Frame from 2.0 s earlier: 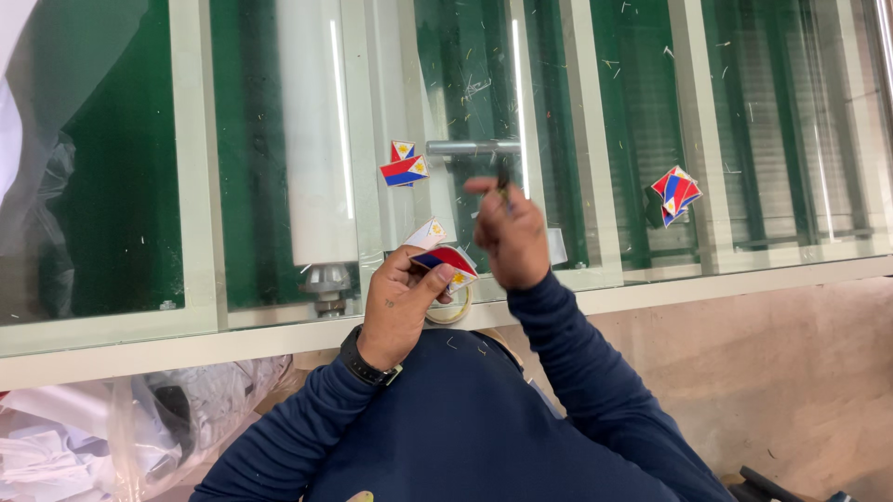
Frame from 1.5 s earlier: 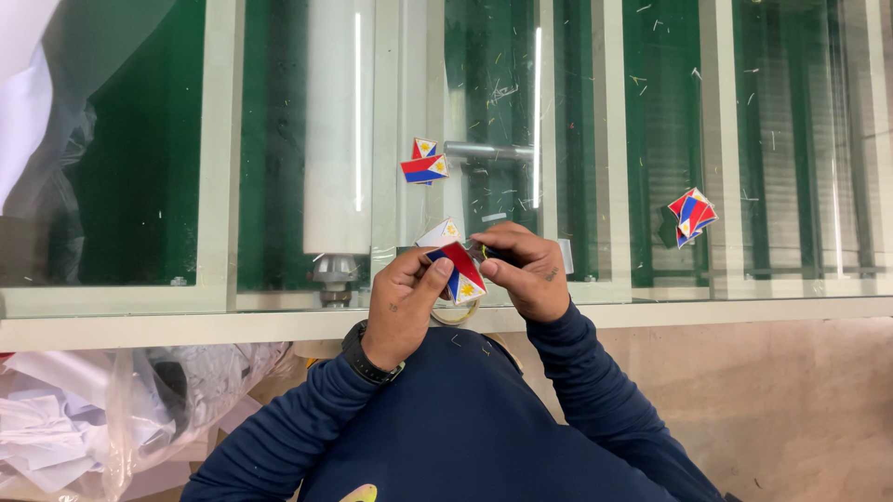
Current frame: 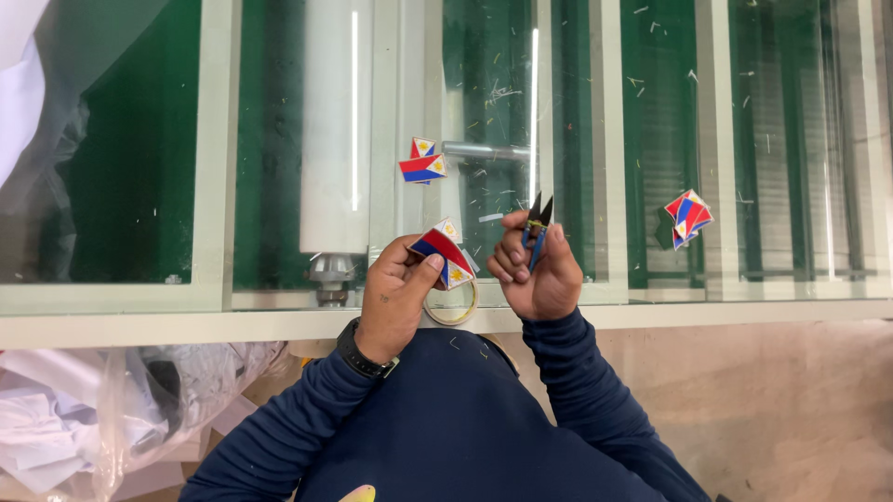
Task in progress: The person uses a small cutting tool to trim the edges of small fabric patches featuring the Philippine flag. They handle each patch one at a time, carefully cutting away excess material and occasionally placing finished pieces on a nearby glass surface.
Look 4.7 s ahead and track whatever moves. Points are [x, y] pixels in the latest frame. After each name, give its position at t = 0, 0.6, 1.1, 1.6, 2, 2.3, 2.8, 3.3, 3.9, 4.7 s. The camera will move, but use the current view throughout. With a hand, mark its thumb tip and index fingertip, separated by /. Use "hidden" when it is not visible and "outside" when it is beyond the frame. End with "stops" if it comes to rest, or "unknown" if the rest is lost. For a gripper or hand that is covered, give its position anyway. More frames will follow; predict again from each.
Philippine flag fabric patch: [444, 259] [458, 265] [445, 257] [442, 262] [440, 263] [433, 270] [443, 289] [443, 291] [448, 281] [449, 281]
small black thread snips: [536, 231] [502, 234] [494, 252] [540, 220] [501, 272] [489, 275] [487, 275] [486, 278] [530, 259] [495, 268]
left hand: [436, 256]/[442, 241] [444, 274]/[458, 270] [444, 259]/[445, 254] [432, 261]/[437, 257] [426, 258]/[442, 249] [430, 257]/[440, 269] [442, 268]/[454, 282] [444, 270]/[451, 286] [435, 268]/[444, 270] [442, 273]/[444, 273]
right hand: [551, 235]/[509, 223] [486, 239]/[478, 249] [473, 262]/[470, 261] [514, 227]/[507, 225] [489, 285]/[489, 258] [477, 283]/[483, 257] [470, 286]/[481, 260] [470, 284]/[482, 263] [523, 263]/[529, 250] [475, 271]/[498, 248]

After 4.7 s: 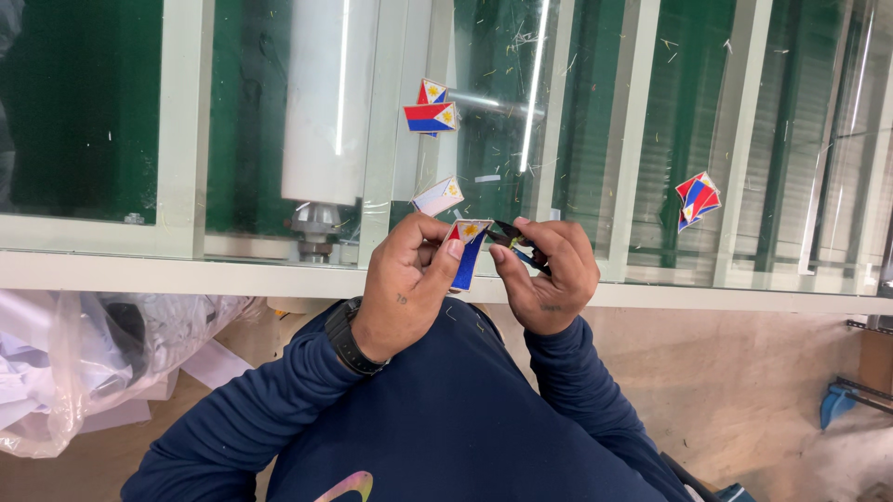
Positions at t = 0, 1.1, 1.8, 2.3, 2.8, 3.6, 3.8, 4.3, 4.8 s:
small black thread snips: [515, 243] [517, 242] [543, 228] [516, 240] [514, 238] [519, 244] [518, 242] [517, 243] [510, 243]
right hand: [491, 244]/[522, 221] [491, 242]/[519, 221] [547, 231]/[546, 204] [492, 240]/[518, 217] [490, 238]/[516, 215] [497, 241]/[522, 220] [493, 240]/[520, 220] [491, 239]/[520, 222] [490, 243]/[516, 227]

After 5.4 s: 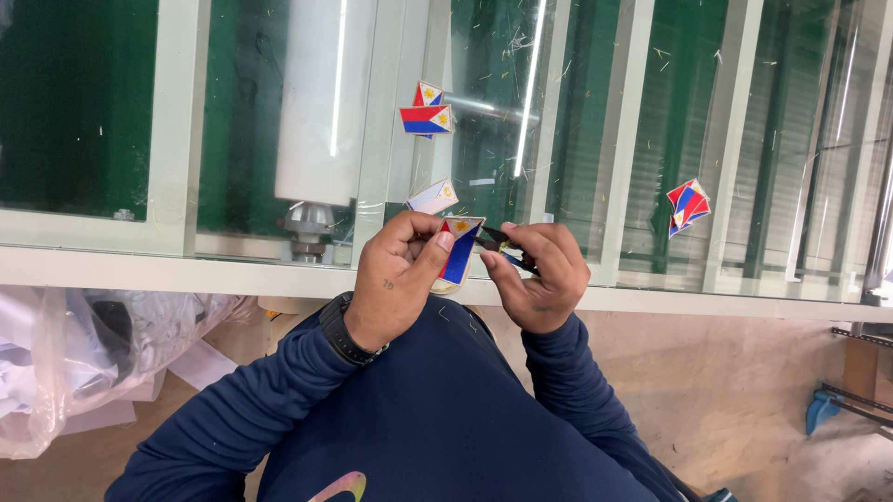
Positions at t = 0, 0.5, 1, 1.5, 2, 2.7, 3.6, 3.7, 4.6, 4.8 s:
Philippine flag fabric patch: [455, 248] [455, 249] [459, 254] [454, 245] [454, 248] [457, 249] [461, 267] [466, 266] [462, 227] [465, 235]
small black thread snips: [507, 247] [498, 247] [499, 249] [496, 243] [494, 246] [496, 257] [500, 267] [504, 272] [507, 241] [509, 241]
left hand: [446, 236]/[449, 235] [443, 236]/[451, 235] [448, 239]/[453, 239] [445, 231]/[450, 229] [446, 234]/[452, 232] [448, 235]/[454, 236] [457, 241]/[457, 261] [461, 240]/[466, 262] [452, 223]/[457, 212] [453, 229]/[460, 213]
right hand: [485, 249]/[511, 227] [479, 246]/[505, 230] [479, 247]/[507, 231] [478, 244]/[503, 226] [473, 244]/[499, 228] [473, 251]/[500, 240] [479, 262]/[504, 257] [482, 265]/[507, 264] [476, 237]/[482, 223] [477, 239]/[483, 236]

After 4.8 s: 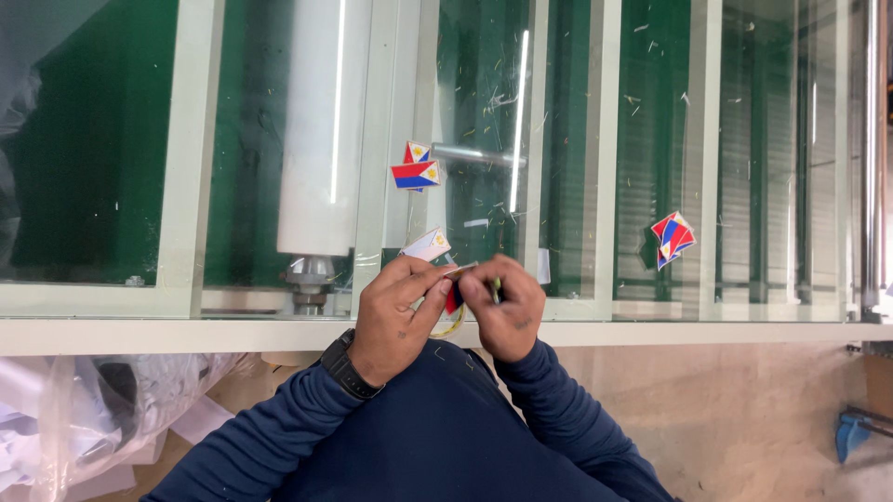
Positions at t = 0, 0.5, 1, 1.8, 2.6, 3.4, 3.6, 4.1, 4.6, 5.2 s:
Philippine flag fabric patch: [453, 286] [452, 293] [438, 291] [440, 310] [435, 318] [438, 334] [441, 332] stops
small black thread snips: [495, 289] [513, 287] [492, 282] [492, 285] [491, 292] [497, 316] [500, 318] [509, 317] [501, 309] [493, 307]
left hand: [441, 282]/[447, 266] [444, 297]/[448, 274] [426, 276]/[436, 271] [435, 291]/[437, 286] [434, 296]/[439, 300] [446, 305]/[447, 318] [451, 305]/[450, 318] [454, 312]/[450, 322] stops
right hand: [465, 289]/[471, 285] [483, 288]/[479, 281] [485, 290]/[492, 260] [481, 294]/[490, 267] [483, 292]/[487, 277] [494, 304]/[492, 314] [493, 331]/[497, 321] [493, 331]/[506, 302] [486, 313]/[509, 299] [488, 313]/[499, 291]

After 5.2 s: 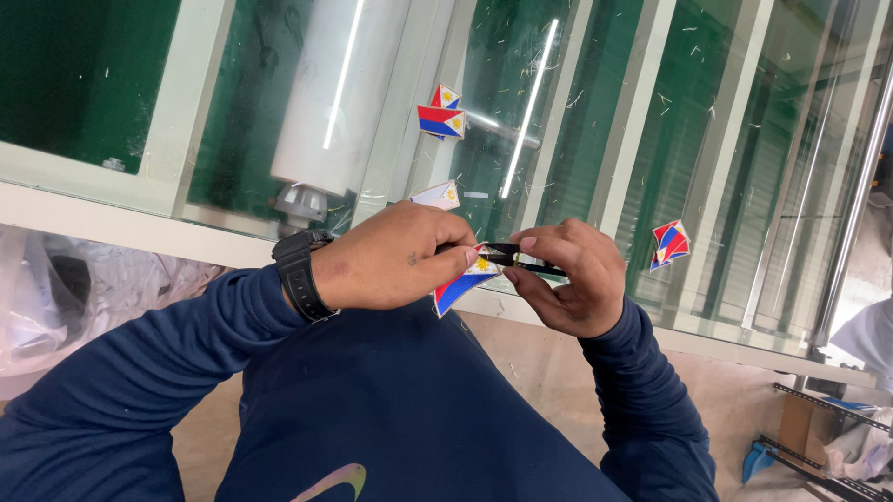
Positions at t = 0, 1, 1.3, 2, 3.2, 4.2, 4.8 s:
Philippine flag fabric patch: [462, 279] [459, 251] [384, 193] [304, 231] [214, 221] [453, 230] [452, 233]
small black thread snips: [518, 258] [553, 237] [536, 236] hidden hidden [517, 253] [496, 228]
left hand: [472, 254]/[460, 265] [458, 232]/[460, 235] [379, 171]/[389, 173] [296, 211]/[299, 187] [203, 238]/[219, 222] [435, 249]/[441, 181] [430, 251]/[441, 184]
right hand: [508, 266]/[531, 240] [546, 250]/[554, 218] [526, 229]/[529, 216] [511, 214]/[515, 205] [396, 173]/[400, 157] [503, 260]/[523, 238] [482, 237]/[505, 207]

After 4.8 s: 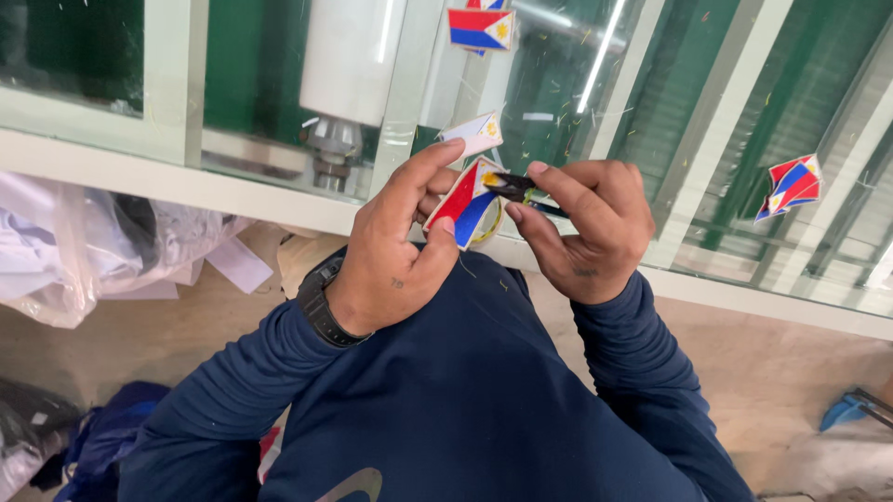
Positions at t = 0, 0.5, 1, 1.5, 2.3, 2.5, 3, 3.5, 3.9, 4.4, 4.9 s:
Philippine flag fabric patch: [466, 204] [465, 218] [462, 217] [469, 210] [484, 213] [476, 203] [473, 146] [500, 205] [490, 180] [492, 180] [484, 166]
small black thread snips: [527, 194] [516, 205] [515, 246] [518, 223] [539, 217] [607, 171] [581, 153] [572, 179] [563, 210] [594, 194] [562, 210]
left hand: [440, 224]/[450, 140] [452, 224]/[452, 153] [448, 186]/[461, 195] [447, 190]/[464, 193] [462, 193]/[482, 203] [458, 182]/[469, 174] [450, 147]/[451, 132] [472, 234]/[483, 219] [472, 204]/[475, 188] [478, 203]/[464, 151] [473, 191]/[439, 105]
right hand: [510, 204]/[540, 168] [499, 214]/[525, 182] [479, 242]/[513, 220] [496, 226]/[526, 197] [520, 217]/[542, 193] [605, 202]/[582, 156] [606, 174]/[573, 190] [571, 182]/[517, 164] [524, 216]/[521, 213] [548, 188]/[541, 189] [548, 218]/[562, 190]

